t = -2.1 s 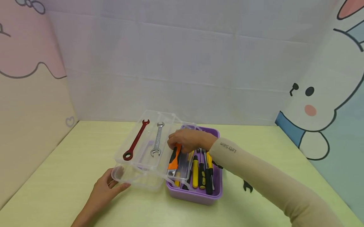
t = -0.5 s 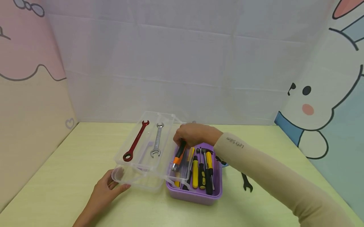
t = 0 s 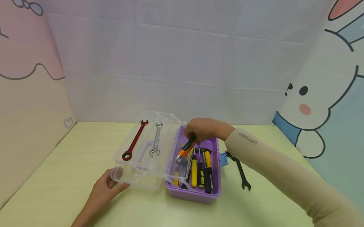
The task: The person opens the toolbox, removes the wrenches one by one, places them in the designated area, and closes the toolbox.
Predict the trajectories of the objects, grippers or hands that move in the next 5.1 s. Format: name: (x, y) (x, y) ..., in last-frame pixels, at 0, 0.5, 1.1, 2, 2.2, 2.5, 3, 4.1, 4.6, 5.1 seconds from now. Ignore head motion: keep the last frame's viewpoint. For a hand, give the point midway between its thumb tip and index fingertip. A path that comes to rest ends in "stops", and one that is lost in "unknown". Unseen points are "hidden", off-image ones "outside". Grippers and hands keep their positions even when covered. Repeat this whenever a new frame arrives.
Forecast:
orange-handled adjustable wrench: (194, 139) (209, 135) (224, 137) (246, 142) (249, 144) (253, 147) (257, 154) (258, 163) stops
right hand: (195, 144) (208, 142) (220, 143) (237, 146) (241, 147) (244, 150) (249, 156) (252, 164) stops

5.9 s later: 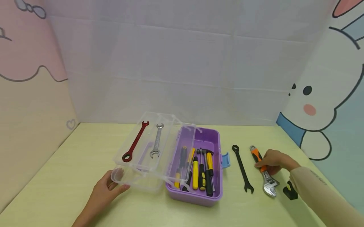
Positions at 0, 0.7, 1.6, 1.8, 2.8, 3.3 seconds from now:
right hand: (260, 168) (263, 168) (262, 161) (259, 158) (232, 138) (218, 131)

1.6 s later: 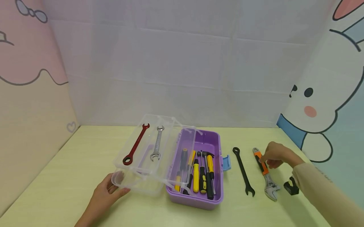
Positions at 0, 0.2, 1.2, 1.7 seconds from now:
right hand: (263, 163) (259, 161) (233, 141) (218, 133)

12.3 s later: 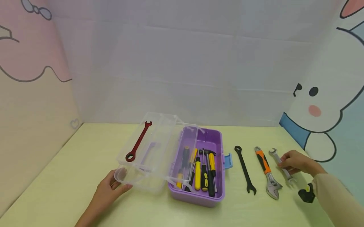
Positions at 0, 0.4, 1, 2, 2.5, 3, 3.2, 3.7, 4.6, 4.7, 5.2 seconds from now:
right hand: (279, 166) (277, 166) (279, 170) (280, 169) (277, 161) (266, 153) (261, 150) (250, 143) (229, 134) (225, 133) (211, 130)

